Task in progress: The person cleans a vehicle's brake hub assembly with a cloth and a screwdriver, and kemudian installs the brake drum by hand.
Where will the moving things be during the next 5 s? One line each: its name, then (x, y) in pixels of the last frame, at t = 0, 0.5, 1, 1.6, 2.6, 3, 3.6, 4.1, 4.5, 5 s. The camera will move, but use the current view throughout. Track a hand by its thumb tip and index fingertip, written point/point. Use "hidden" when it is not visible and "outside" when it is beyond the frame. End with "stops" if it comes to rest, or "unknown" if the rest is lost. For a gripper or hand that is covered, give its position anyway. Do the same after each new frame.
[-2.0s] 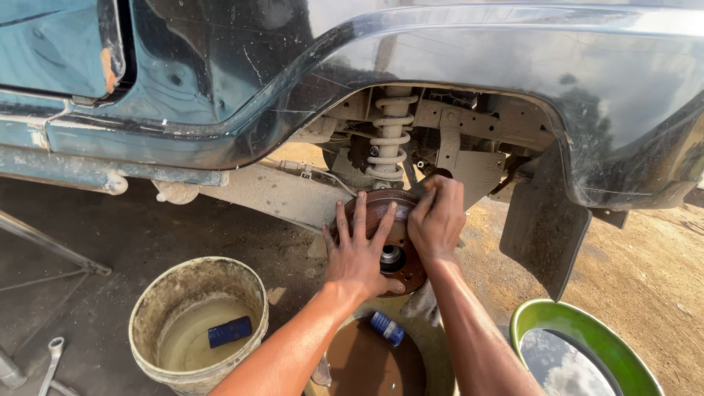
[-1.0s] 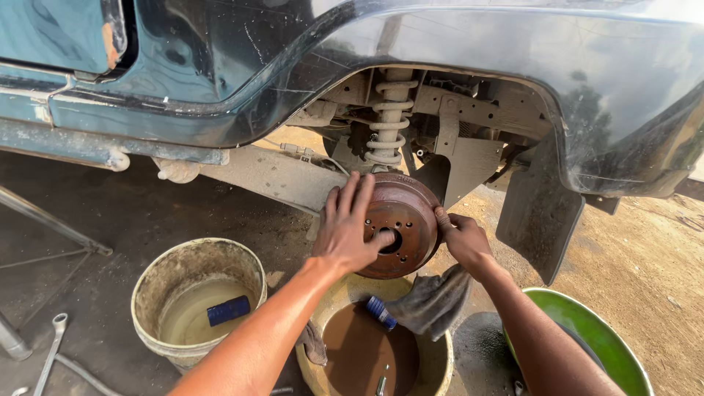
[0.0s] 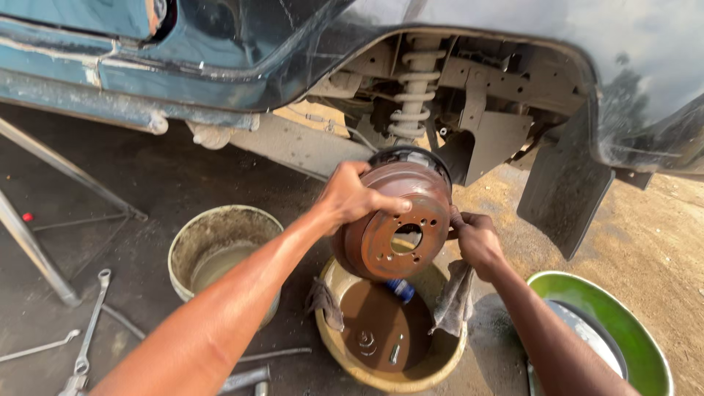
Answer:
rusty brake drum: (394, 223) (309, 303) (318, 335) (274, 357) (302, 368) stops
grey cleaning cloth: (454, 299) (467, 315) (461, 351) (456, 325) (338, 313) (289, 366) stops
green-handled screwdriver: (396, 351) (396, 351) (396, 351) (396, 351) (396, 351) (396, 351) (427, 301) (437, 316) (444, 305) (454, 289)
left hand: (402, 212)/(383, 190) (339, 292)/(326, 269) (278, 345)/(294, 336) (244, 349)/(246, 352) (361, 289)/(351, 299) (315, 324)/(309, 316) (339, 298)/(332, 293) (345, 291)/(336, 289) (352, 295)/(343, 290) (350, 296)/(345, 293)
right hand: (453, 209)/(444, 225) (440, 273)/(447, 274) (471, 332)/(471, 332) (453, 310)/(466, 307) (403, 303)/(413, 302) (409, 350)/(396, 329) (403, 366)/(401, 347) (403, 355)/(409, 352) (398, 371)/(398, 364) (402, 341)/(407, 338)

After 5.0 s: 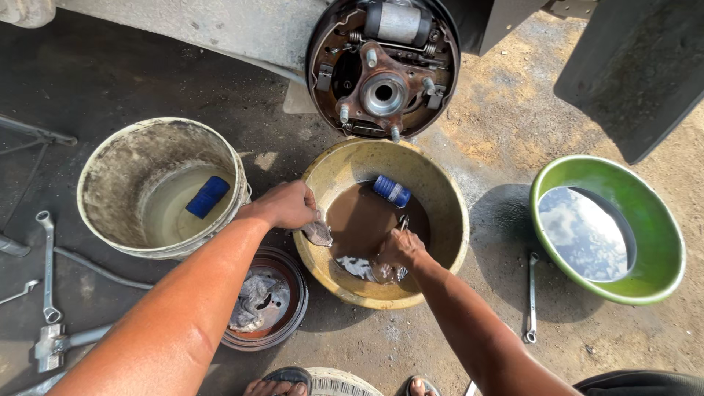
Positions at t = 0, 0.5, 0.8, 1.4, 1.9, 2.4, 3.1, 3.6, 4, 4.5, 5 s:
green-handled screwdriver: (401, 229) (421, 220) (426, 203) (422, 174) (473, 46) (457, 31) (438, 35) (428, 50) (410, 64) (406, 73) (392, 80)
left hand: (314, 217)/(310, 213) (332, 217)/(325, 207) (334, 206)/(327, 197) (342, 134)/(338, 135) (315, 68)/(316, 87) (358, 59)/(360, 82) (348, 55)/(349, 57) (299, 58)/(334, 69) (302, 57)/(340, 69) (289, 50)/(335, 68) (293, 46)/(332, 68)
right hand: (385, 255)/(391, 251) (433, 194)/(438, 205) (447, 179)/(442, 183) (449, 150)/(443, 150) (553, 46)/(510, 55) (539, 19)/(494, 43) (517, 31)/(477, 47) (506, 49)/(473, 60) (460, 79)/(449, 85) (423, 94)/(437, 81) (418, 100)/(427, 94)

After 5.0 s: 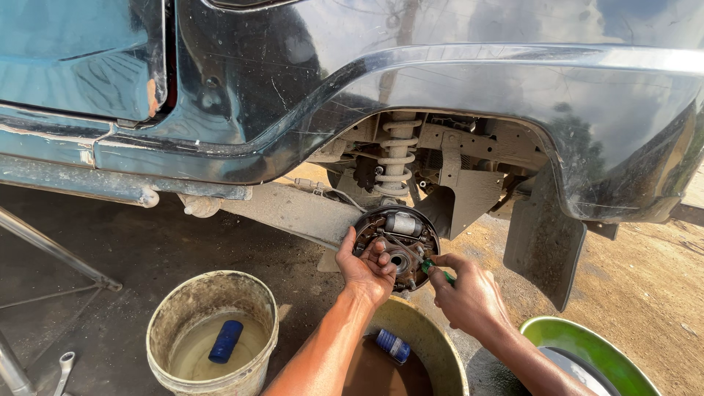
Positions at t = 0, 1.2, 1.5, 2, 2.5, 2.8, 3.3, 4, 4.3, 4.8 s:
green-handled screwdriver: (426, 265) (427, 263) (426, 264) (440, 271) (321, 300) (346, 242) (320, 299) (374, 278) (468, 292) (447, 290)
left hand: (348, 229)/(373, 243) (347, 226)/(377, 239) (349, 227)/(376, 240) (344, 248)/(350, 259) (349, 231)/(349, 235) (347, 243)/(348, 237) (339, 253)/(345, 241) (350, 228)/(346, 235) (359, 232)/(354, 232) (356, 236)/(355, 233)
right hand: (435, 270)/(438, 264) (434, 269)/(438, 258) (433, 268)/(436, 259) (461, 277)/(448, 278) (316, 302)/(316, 301) (301, 292)/(295, 304) (331, 299)/(330, 294) (386, 290)/(372, 301) (480, 303)/(466, 316) (454, 307)/(441, 312)

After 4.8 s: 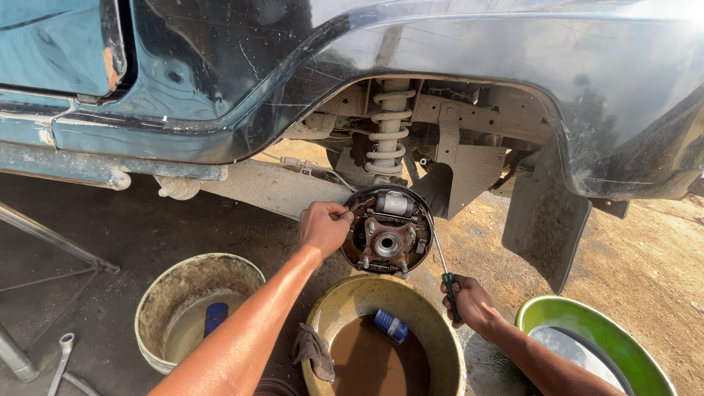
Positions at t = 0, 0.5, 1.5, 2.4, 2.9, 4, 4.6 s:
rusty brake drum: (275, 388) (275, 388) outside outside (337, 335) (397, 230) (394, 235)
grey cleaning cloth: outside outside outside (281, 386) outside (324, 220) (316, 252)
green-handled screwdriver: (445, 272) (446, 282) (357, 344) (354, 349) (376, 371) stops
left hand: (348, 217)/(347, 214) (346, 227)/(342, 217) outside outside (284, 309)/(289, 309) (338, 205)/(323, 226) (339, 209)/(327, 230)
right hand: (454, 289)/(440, 295) (457, 294)/(444, 300) (353, 375)/(346, 371) (362, 369)/(357, 361) (393, 308)/(358, 317) (431, 193)/(428, 202) (430, 192)/(429, 199)

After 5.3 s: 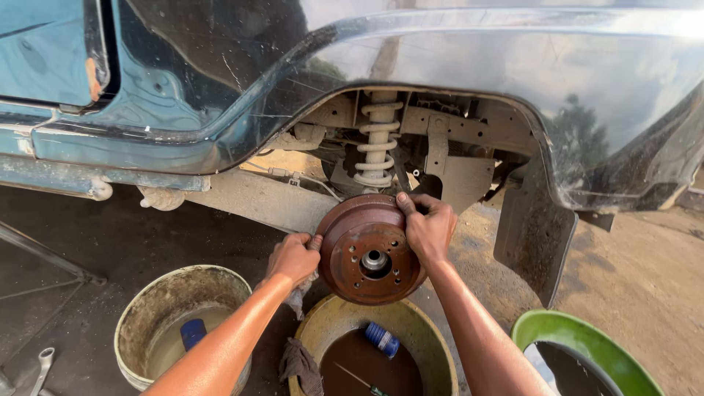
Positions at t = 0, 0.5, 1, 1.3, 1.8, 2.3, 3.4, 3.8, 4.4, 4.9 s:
rusty brake drum: (373, 250) (379, 249) (374, 254) (373, 251) (369, 251) (378, 248) (382, 238) (380, 253) (376, 243) (377, 244)
grey cleaning cloth: (299, 295) (327, 318) (325, 318) (312, 286) (310, 287) (314, 278) (302, 232) hidden hidden hidden
left hand: (319, 238)/(312, 243) (333, 261)/(323, 258) (326, 266)/(321, 266) (332, 249)/(314, 231) (352, 267)/(321, 229) (363, 239)/(332, 221) (340, 204)/(322, 209) (356, 204)/(339, 200) (344, 203)/(336, 211) (343, 208)/(339, 199)
right hand: (401, 194)/(405, 198) (370, 193)/(382, 190) (366, 195)/(377, 190) (379, 185)/(388, 191) (413, 210)/(432, 187) (447, 233)/(445, 233) (442, 280)/(448, 276) (439, 271)/(441, 266) (434, 246)/(418, 244) (434, 242)/(428, 255)

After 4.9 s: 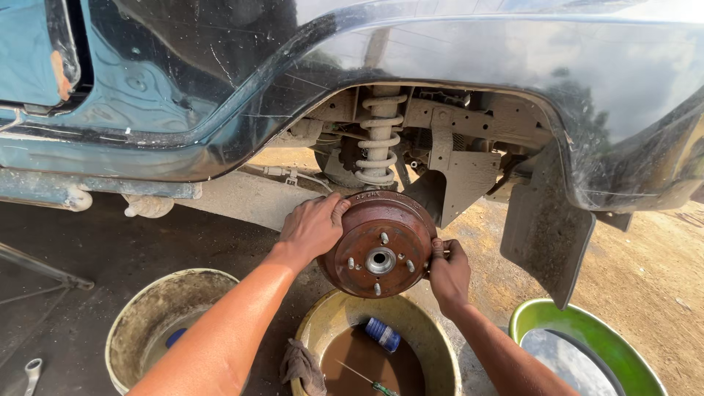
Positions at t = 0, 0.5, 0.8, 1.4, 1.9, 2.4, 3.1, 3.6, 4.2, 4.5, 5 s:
grey cleaning cloth: hidden hidden hidden hidden (335, 358) (321, 323) (301, 274) (310, 323) (321, 381) (307, 275) (308, 272)
left hand: (341, 206)/(336, 195) (337, 206)/(336, 202) (342, 336)/(335, 347) (370, 200)/(353, 192) (336, 291)/(340, 302) (363, 193)/(351, 191) (329, 215)/(319, 232) (345, 204)/(338, 213) (337, 324)/(335, 348) (309, 215)/(300, 222) (349, 204)/(328, 228)
right hand: (437, 240)/(431, 254) (435, 242)/(435, 255) (428, 164)/(425, 166) (445, 240)/(436, 259) (346, 203)/(336, 184) (440, 231)/(439, 252) (430, 222)/(434, 240) (436, 242)/(432, 260) (302, 246)/(307, 236) (422, 190)/(425, 207) (441, 222)/(435, 233)

